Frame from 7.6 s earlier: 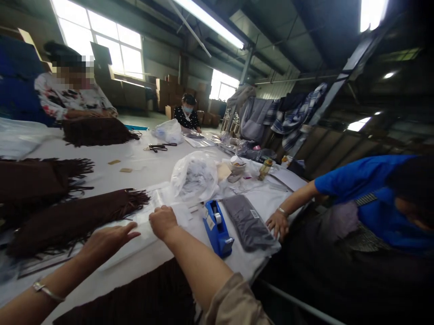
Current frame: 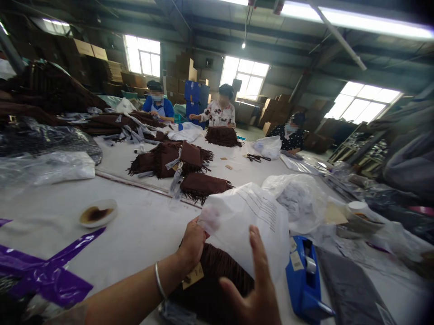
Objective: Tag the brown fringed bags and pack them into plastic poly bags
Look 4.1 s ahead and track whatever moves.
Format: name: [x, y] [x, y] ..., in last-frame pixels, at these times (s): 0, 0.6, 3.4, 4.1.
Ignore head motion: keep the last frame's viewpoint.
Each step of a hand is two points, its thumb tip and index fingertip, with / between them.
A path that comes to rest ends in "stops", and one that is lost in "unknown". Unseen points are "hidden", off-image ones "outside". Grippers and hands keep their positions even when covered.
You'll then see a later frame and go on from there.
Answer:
brown fringed bag with tag: [214, 282] [214, 282] [258, 324] [228, 278]
translucent plastic poly bag: [248, 224] [239, 221] [239, 294] [220, 288]
left hand: [215, 217]/[219, 213] [195, 224]/[199, 218] [183, 231]/[179, 248] [169, 292]/[166, 323]
right hand: [222, 262]/[235, 235] [278, 256]/[285, 243] [343, 319]/[323, 283] outside/[272, 320]

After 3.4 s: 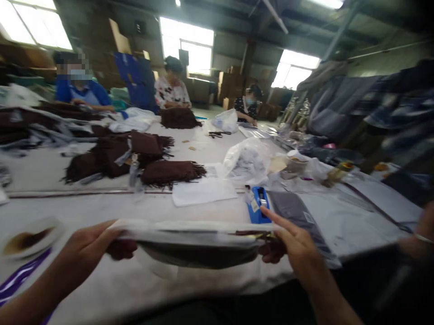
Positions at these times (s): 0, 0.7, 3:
brown fringed bag with tag: [198, 250] [194, 237] [186, 222]
translucent plastic poly bag: [197, 242] [194, 249] [189, 236]
left hand: [133, 214]/[136, 232] [142, 271]/[148, 295] [131, 280]/[155, 261]
right hand: [266, 224]/[260, 210] [239, 262]/[239, 251] [184, 235]/[178, 231]

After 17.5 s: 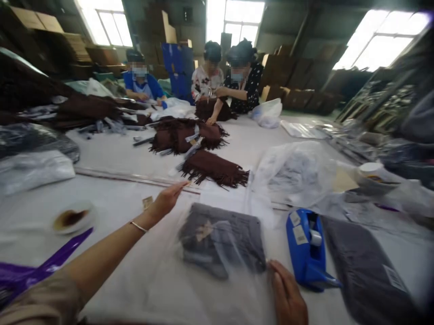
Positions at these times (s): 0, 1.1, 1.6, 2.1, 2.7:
brown fringed bag with tag: [222, 239] [215, 236] [216, 249] stops
translucent plastic poly bag: [217, 257] [217, 245] [215, 248] [216, 261] [216, 276]
right hand: [274, 279]/[272, 265] [222, 289]/[220, 263] [236, 313]/[220, 303] [241, 315]/[232, 295] outside/[259, 299]

